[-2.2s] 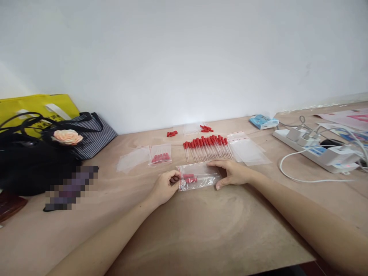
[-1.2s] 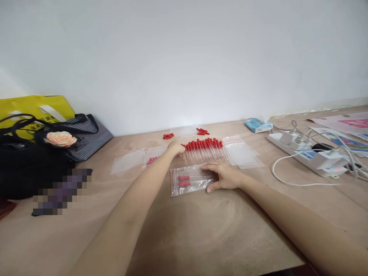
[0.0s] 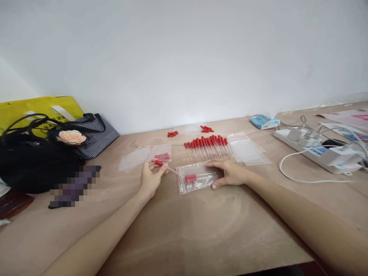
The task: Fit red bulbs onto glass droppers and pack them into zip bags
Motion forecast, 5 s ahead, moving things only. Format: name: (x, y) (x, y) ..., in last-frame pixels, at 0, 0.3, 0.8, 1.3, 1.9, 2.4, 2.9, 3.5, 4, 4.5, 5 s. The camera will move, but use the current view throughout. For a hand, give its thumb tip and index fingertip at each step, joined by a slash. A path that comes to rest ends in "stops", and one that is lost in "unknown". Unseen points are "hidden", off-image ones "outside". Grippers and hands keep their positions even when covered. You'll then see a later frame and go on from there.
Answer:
glass dropper with red bulb: (167, 168) (166, 168) (171, 173) (185, 178) (194, 175) (195, 176) (195, 175) hidden hidden hidden hidden
glass dropper with red bulb: hidden hidden hidden hidden hidden (188, 152) (185, 151) (162, 167) (181, 171) (188, 174) (193, 176)
left hand: (168, 165)/(157, 161) (168, 167)/(158, 164) (174, 173)/(165, 172) (181, 183)/(182, 175) (182, 180)/(185, 177) (178, 155)/(177, 154) (181, 134)/(180, 134) (153, 158)/(150, 159) (174, 170)/(170, 169) (178, 174)/(176, 171) (182, 175)/(178, 173)
right hand: (214, 189)/(204, 167) (214, 190)/(204, 167) (213, 190)/(204, 167) (214, 190)/(204, 167) (211, 192)/(203, 167) (212, 194)/(202, 174) stops

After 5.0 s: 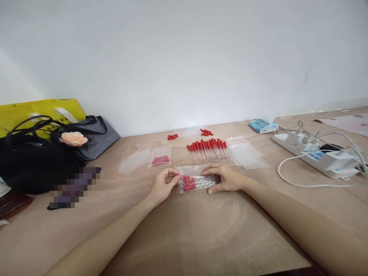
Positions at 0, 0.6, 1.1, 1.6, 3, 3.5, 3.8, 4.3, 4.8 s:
glass dropper with red bulb: hidden hidden (190, 154) (184, 154) (176, 170) (187, 172) (188, 174) (193, 175) hidden
left hand: (181, 178)/(178, 176) (178, 179)/(177, 177) (187, 144)/(185, 144) (187, 137)/(185, 135) (166, 164)/(163, 165) (178, 173)/(173, 170) (181, 176)/(180, 174) (184, 175)/(187, 173) (177, 174)/(180, 172)

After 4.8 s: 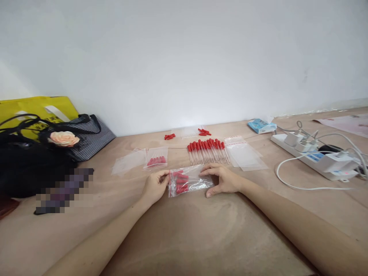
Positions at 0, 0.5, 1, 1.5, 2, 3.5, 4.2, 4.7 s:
clear zip bag with red seal: (190, 180) (193, 181) (194, 183) (194, 182) (189, 182) (189, 181) (189, 182) (170, 177)
left hand: (173, 176)/(176, 173) (179, 184)/(180, 178) (182, 184)/(184, 179) (181, 180)/(183, 181) (173, 173)/(174, 182) (174, 174)/(180, 177) (178, 176)/(173, 161) (161, 172)/(165, 171)
right hand: (208, 199)/(199, 177) (208, 198)/(200, 179) (208, 198)/(199, 180) (208, 198)/(199, 180) (207, 200)/(198, 185) (206, 200)/(197, 166) (206, 201)/(196, 176) (207, 202)/(195, 176)

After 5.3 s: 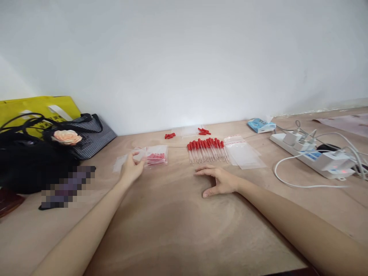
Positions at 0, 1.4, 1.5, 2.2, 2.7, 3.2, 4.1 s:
clear zip bag with red seal: hidden (184, 178) (184, 178) (182, 178) (186, 178) (194, 183) (196, 186)
left hand: (146, 158)/(140, 154) (181, 191)/(183, 173) (181, 191)/(185, 174) (181, 192)/(188, 179) (177, 190)/(183, 176) (183, 195)/(190, 184) (177, 199)/(184, 187)
right hand: (205, 199)/(194, 175) (204, 198)/(195, 175) (203, 196)/(196, 173) (203, 203)/(190, 182) (203, 198)/(192, 165) (206, 161)/(207, 162) (209, 134)/(210, 137)

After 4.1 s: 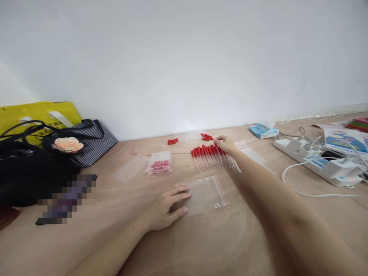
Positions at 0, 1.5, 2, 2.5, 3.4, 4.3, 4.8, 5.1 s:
glass dropper with red bulb: (224, 154) (205, 189) (204, 191) (203, 192) (201, 189) (202, 191) hidden hidden
glass dropper with red bulb: hidden hidden hidden (227, 156) (217, 182) (204, 194) (206, 197) (205, 197)
right hand: (214, 140)/(215, 142) (219, 184)/(221, 185) (226, 163)/(225, 164) (218, 143)/(219, 146) (227, 172)/(227, 174) (216, 192)/(219, 185) (227, 147)/(226, 144) (221, 145)/(222, 147)

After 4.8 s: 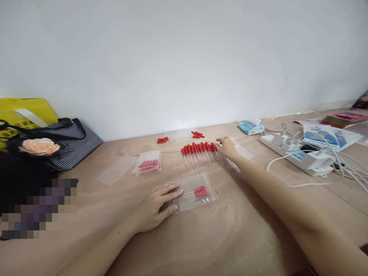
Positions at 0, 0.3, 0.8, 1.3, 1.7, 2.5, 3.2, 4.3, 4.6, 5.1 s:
glass dropper with red bulb: (219, 154) (218, 153) (220, 167) (199, 183) (194, 186) hidden hidden hidden hidden hidden
glass dropper with red bulb: hidden hidden hidden hidden hidden (219, 154) (220, 166) (192, 183) stops
left hand: (176, 207)/(183, 192) (175, 208)/(183, 193) (176, 206)/(184, 192) (176, 206)/(181, 184) (177, 207)/(182, 187) unknown
right hand: (216, 145)/(215, 143) (210, 143)/(211, 145) (227, 148)/(227, 154) (208, 178)/(207, 176) (201, 182)/(203, 185) (215, 153)/(217, 153) (220, 159)/(224, 156) (202, 180)/(199, 178) (217, 154)/(216, 153) (215, 149)/(216, 144)

